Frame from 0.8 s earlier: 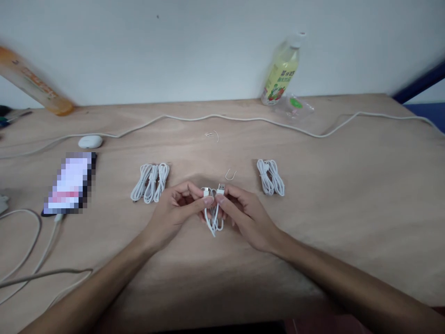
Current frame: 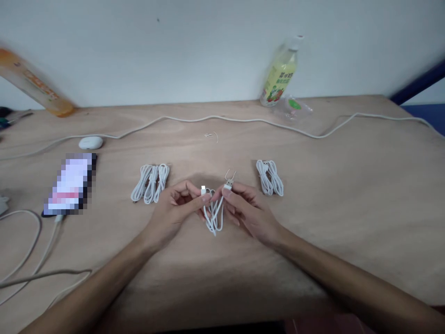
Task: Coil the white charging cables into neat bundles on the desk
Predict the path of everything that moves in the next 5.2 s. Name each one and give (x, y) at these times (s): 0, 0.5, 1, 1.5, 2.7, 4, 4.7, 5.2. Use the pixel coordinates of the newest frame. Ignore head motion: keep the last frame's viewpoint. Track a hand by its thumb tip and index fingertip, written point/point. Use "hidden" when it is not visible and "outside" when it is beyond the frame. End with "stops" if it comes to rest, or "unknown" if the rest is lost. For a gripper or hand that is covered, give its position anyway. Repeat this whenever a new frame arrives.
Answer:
right hand: (221, 188)/(215, 204) (219, 189)/(210, 187) (224, 181)/(209, 179) (222, 185)/(215, 190) (208, 198)/(213, 203) stops

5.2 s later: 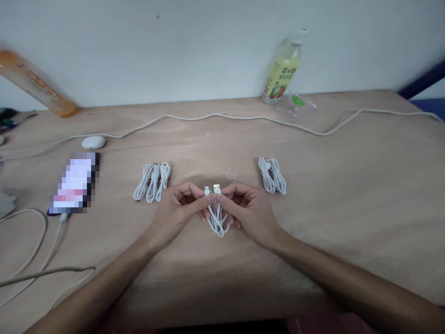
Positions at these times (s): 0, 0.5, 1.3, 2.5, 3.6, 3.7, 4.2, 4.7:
white USB charging cable: (217, 214) (217, 214) (216, 213) (218, 207) (219, 205) (219, 204) (211, 198) (210, 194)
left hand: (221, 201)/(208, 205) (221, 200)/(208, 204) (221, 200)/(208, 204) (211, 188)/(216, 192) (192, 180)/(217, 171) (182, 173)/(208, 161) (175, 161)/(189, 148) (214, 196)/(211, 163)
right hand: (210, 196)/(216, 203) (211, 196)/(216, 202) (211, 197)/(217, 203) (220, 187)/(213, 190) (231, 184)/(228, 193) (235, 182)/(228, 190) (228, 179)/(219, 189) (207, 206)/(214, 179)

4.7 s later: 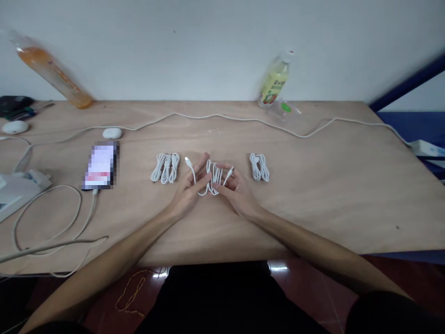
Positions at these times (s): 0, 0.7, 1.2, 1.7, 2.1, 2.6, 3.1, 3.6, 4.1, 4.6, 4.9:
left hand: (216, 177)/(213, 155) (216, 173)/(219, 158) (212, 171)/(221, 161) (208, 176)/(224, 171) (208, 182)/(222, 171) (210, 178)/(224, 166) (204, 176)/(220, 161) (202, 174)/(219, 160) (199, 172)/(212, 156) (200, 168)/(212, 155) (211, 172)/(214, 154)
right hand: (210, 185)/(215, 168) (214, 177)/(207, 177) (221, 170)/(215, 174) (215, 177)/(225, 183) (219, 170)/(227, 181) (220, 171)/(222, 172) (225, 170)/(226, 156) (220, 168)/(227, 159) (217, 177)/(227, 151) (223, 166)/(216, 164) (226, 164)/(217, 166)

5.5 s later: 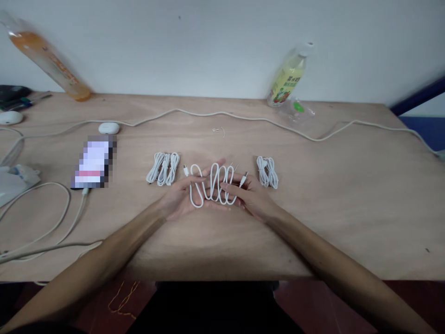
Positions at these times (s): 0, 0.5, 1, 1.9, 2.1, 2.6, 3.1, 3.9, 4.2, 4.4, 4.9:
left hand: (210, 179)/(223, 156) (204, 175)/(220, 159) (209, 181)/(219, 158) (209, 171)/(221, 160) (206, 175)/(217, 156) (216, 180)/(224, 160) (213, 183)/(222, 163) (207, 176)/(218, 158) (205, 177)/(220, 161) (204, 176)/(221, 160) (201, 175)/(220, 162)
right hand: (217, 185)/(212, 185) (222, 176)/(214, 182) (226, 171)/(217, 180) (223, 176)/(215, 184) (222, 176)/(214, 185) (221, 178)/(216, 188) (224, 173)/(215, 177) (225, 173)/(217, 169) stops

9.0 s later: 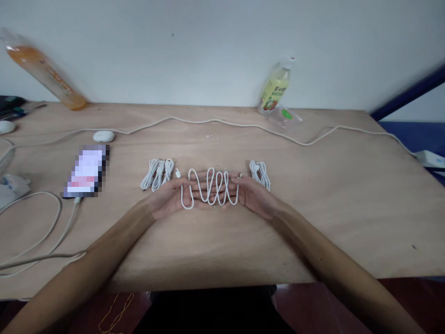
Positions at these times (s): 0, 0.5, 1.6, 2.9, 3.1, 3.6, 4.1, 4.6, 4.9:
left hand: (200, 185)/(217, 167) (199, 182)/(216, 168) (198, 185)/(216, 170) (199, 183)/(217, 170) (199, 183)/(217, 170) (198, 184)/(218, 171) (197, 181)/(218, 171) (187, 161)/(219, 171) (186, 161)/(220, 171)

